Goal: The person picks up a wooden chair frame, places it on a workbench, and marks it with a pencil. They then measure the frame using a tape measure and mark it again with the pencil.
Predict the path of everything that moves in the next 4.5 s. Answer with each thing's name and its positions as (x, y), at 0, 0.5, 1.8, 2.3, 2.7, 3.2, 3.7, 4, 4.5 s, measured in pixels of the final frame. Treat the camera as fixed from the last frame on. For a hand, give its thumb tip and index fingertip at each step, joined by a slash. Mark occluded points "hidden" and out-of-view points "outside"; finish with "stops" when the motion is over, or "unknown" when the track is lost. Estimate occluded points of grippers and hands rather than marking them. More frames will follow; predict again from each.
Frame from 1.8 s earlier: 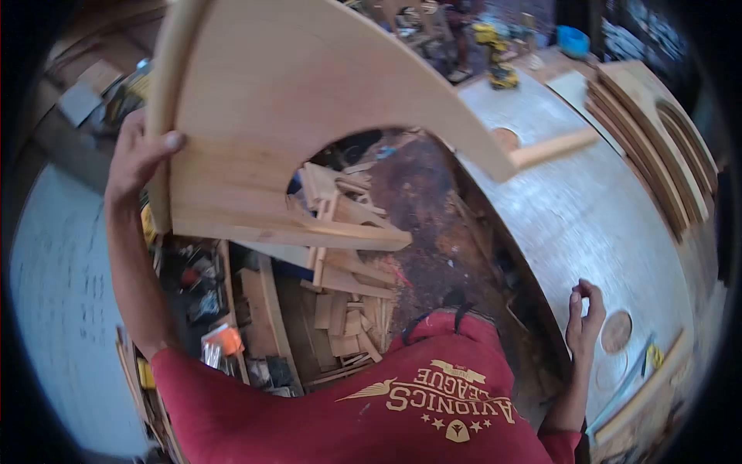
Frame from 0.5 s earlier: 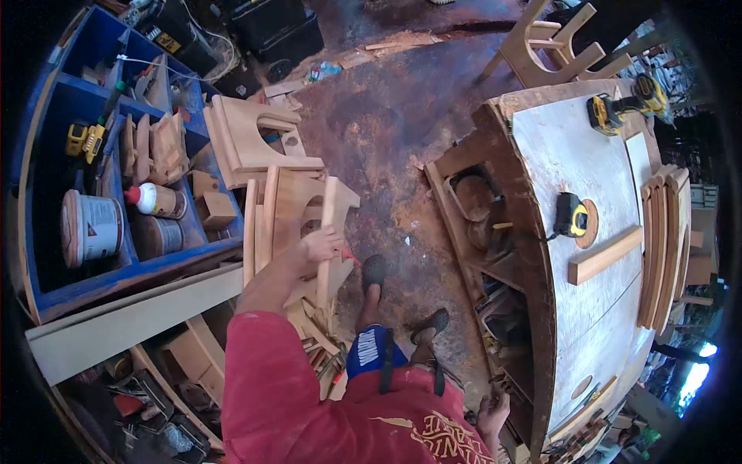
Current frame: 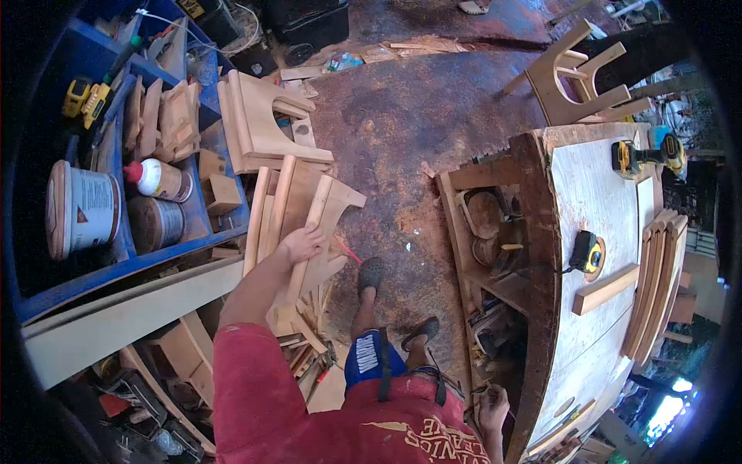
wooden chair side panel with arch cutout: (322, 235) (308, 222) (310, 239) (323, 236) (357, 253) (373, 262) (312, 263) (307, 257) (294, 240)
stack of wooden chair side panels: (274, 215) (274, 215) (269, 225) (294, 229) (330, 239) (340, 242) (282, 261) (272, 257) (261, 236)
left hand: (312, 252)/(316, 246) (303, 233)/(274, 206) (283, 258)/(242, 236) (319, 267)/(270, 245) (343, 269)/(298, 252) (334, 261)/(315, 254) (274, 265)/(258, 264) (285, 277)/(254, 273) (318, 290)/(292, 263)
right hand: (486, 395)/(491, 389) (475, 401)/(480, 397) (478, 390)/(484, 384) (468, 337)/(473, 330) (367, 253)/(375, 244) (348, 248)/(355, 239) (291, 256)/(308, 244) (303, 256)/(316, 241) (448, 314)/(452, 320)

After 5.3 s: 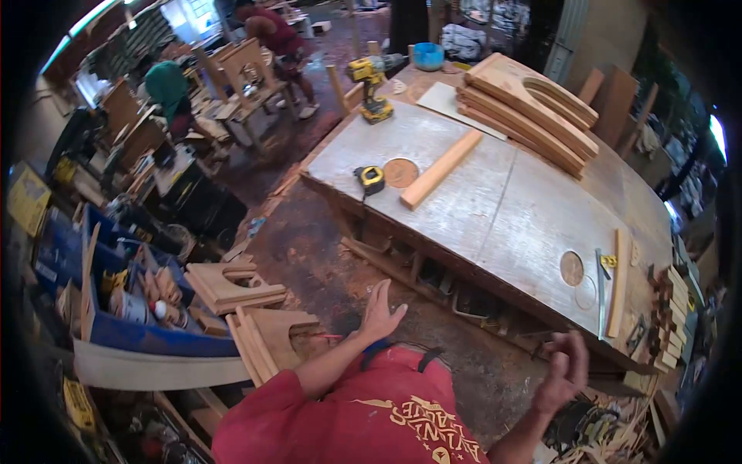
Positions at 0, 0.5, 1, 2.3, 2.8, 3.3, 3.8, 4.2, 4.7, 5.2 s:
pencil: hidden hidden (243, 184) (236, 142) (205, 121) (223, 126) (234, 106) hidden hidden hidden
black hand-crank pencil sharpener: hidden hidden hidden (166, 159) (196, 126) (218, 126) (224, 126) (211, 140) (210, 146) (211, 146)
left hand: (404, 307)/(387, 281) (303, 303)/(293, 291) (244, 253)/(240, 249) (171, 157)/(161, 162) (192, 127)/(201, 122) (213, 120)/(227, 123) (219, 143)/(227, 117) (202, 142)/(217, 123) (204, 151)/(224, 147) (206, 151)/(225, 150)
right hand: (561, 354)/(572, 333) (306, 340)/(310, 307) (238, 201)/(238, 203) (231, 144)/(234, 147) (205, 121)/(208, 121) (220, 131)/(224, 129) (204, 137)/(227, 126) (203, 151)/(222, 145) (216, 138)/(220, 138) (210, 138)/(213, 140)

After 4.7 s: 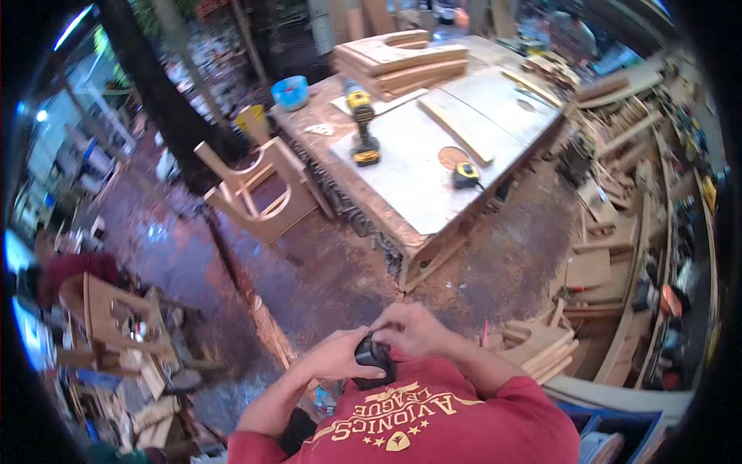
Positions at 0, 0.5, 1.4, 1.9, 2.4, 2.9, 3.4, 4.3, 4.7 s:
black hand-crank pencil sharpener: (373, 361) (363, 364) (377, 361) (385, 365) (381, 360) (365, 352) (373, 353) (402, 355) (393, 360)
left hand: (379, 375)/(369, 339) (371, 376)/(359, 348) (392, 380)/(373, 340) (390, 379)/(383, 347) (391, 377)/(380, 339) (372, 365)/(363, 335) (382, 361)/(370, 337) (413, 364)/(392, 342) (401, 371)/(376, 356)
right hand: (377, 337)/(376, 330) (361, 357)/(360, 354) (389, 364)/(390, 360) (390, 345)/(389, 343) (395, 327)/(394, 324) (389, 356)/(387, 353) (397, 353)/(396, 351) (411, 334)/(411, 333) (403, 339)/(401, 338)

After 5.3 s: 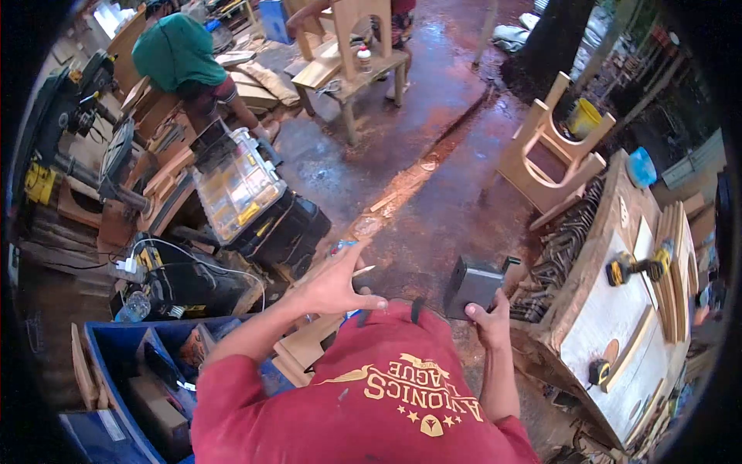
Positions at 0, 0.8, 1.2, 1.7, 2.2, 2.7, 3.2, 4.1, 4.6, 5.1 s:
pencil: (363, 271) hidden hidden hidden (434, 67) (414, 52) (314, 56) (267, 29) hidden hidden
black hand-crank pencil sharpener: (475, 289) (232, 183) (233, 193) (238, 200) (238, 200) (238, 200) (238, 200) hidden hidden hidden
left hand: (382, 304)/(366, 244) (236, 179)/(218, 179) (238, 185)/(217, 194) (231, 187)/(206, 201) (417, 51)/(426, 55) (391, 47)/(376, 47) (264, 70)/(259, 73) (232, 41)/(231, 42) (224, 42)/(223, 43) (233, 41)/(232, 45)
right hand: (464, 307)/(473, 285) (350, 226)/(363, 203) (361, 225)/(375, 206) (384, 186)/(395, 172) (438, 68)/(434, 66) (427, 57)/(423, 58) (313, 61)/(314, 60) (266, 30)/(266, 29) (251, 13)/(252, 14) (271, 20)/(275, 21)

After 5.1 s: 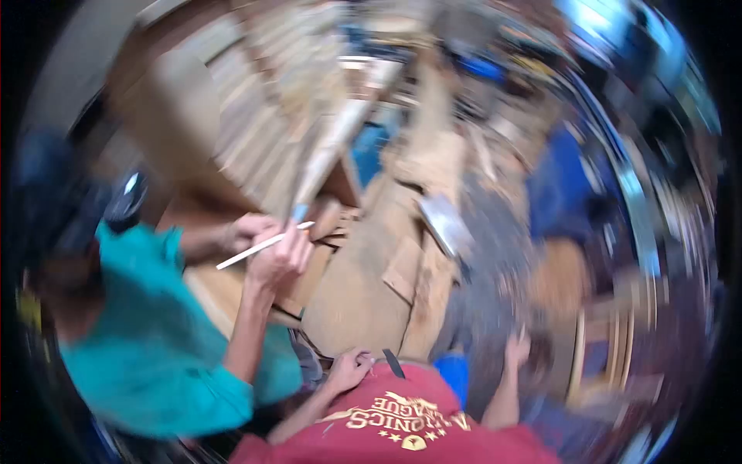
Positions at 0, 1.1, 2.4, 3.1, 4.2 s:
pencil: hidden (540, 169) (386, 64) (371, 50) (382, 52)
short wooden plank: hidden (335, 65) (335, 65) (333, 68) (519, 113)
left hand: (372, 360)/(368, 354) (499, 144)/(491, 145) (393, 79)/(380, 83) (376, 70)/(372, 75) (528, 114)/(536, 122)
right hand: (514, 332)/(517, 334) (541, 172)/(546, 174) (385, 69)/(380, 66) (376, 63)/(364, 54) (387, 61)/(378, 49)

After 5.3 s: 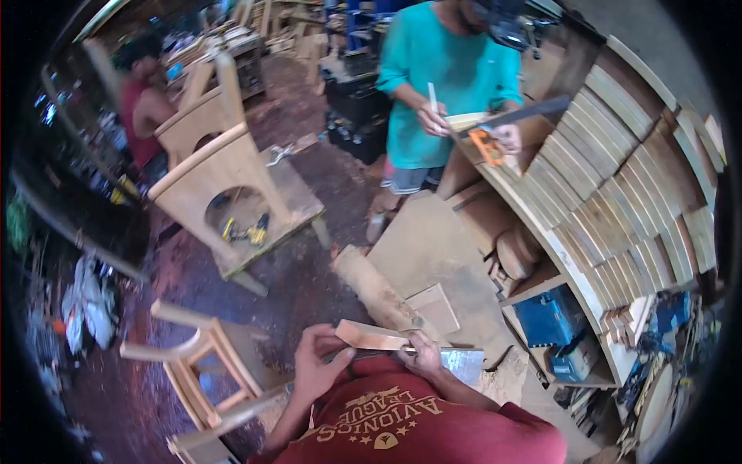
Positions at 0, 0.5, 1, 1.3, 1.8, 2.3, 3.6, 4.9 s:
pencil: (423, 349) (382, 270) (306, 193) (312, 120) (326, 90) hidden (272, 86) hidden
short wooden plank: (371, 338) (347, 244) (265, 183) (250, 155) (268, 175) (284, 142) (248, 75) (266, 5)
left hand: (350, 352)/(331, 330) (319, 252)/(308, 231) (279, 191)/(281, 175) (259, 170)/(260, 157) (272, 192)/(271, 185) (289, 157)/(286, 154) (255, 84)/(251, 86) (266, 1)/outside
right hand: (399, 348)/(403, 336) (370, 272)/(380, 264) (294, 198)/(298, 182) (296, 126)/(304, 118) (318, 76)/(322, 80) (329, 57)/(331, 62) (270, 86)/(269, 89) (294, 35)/(298, 35)

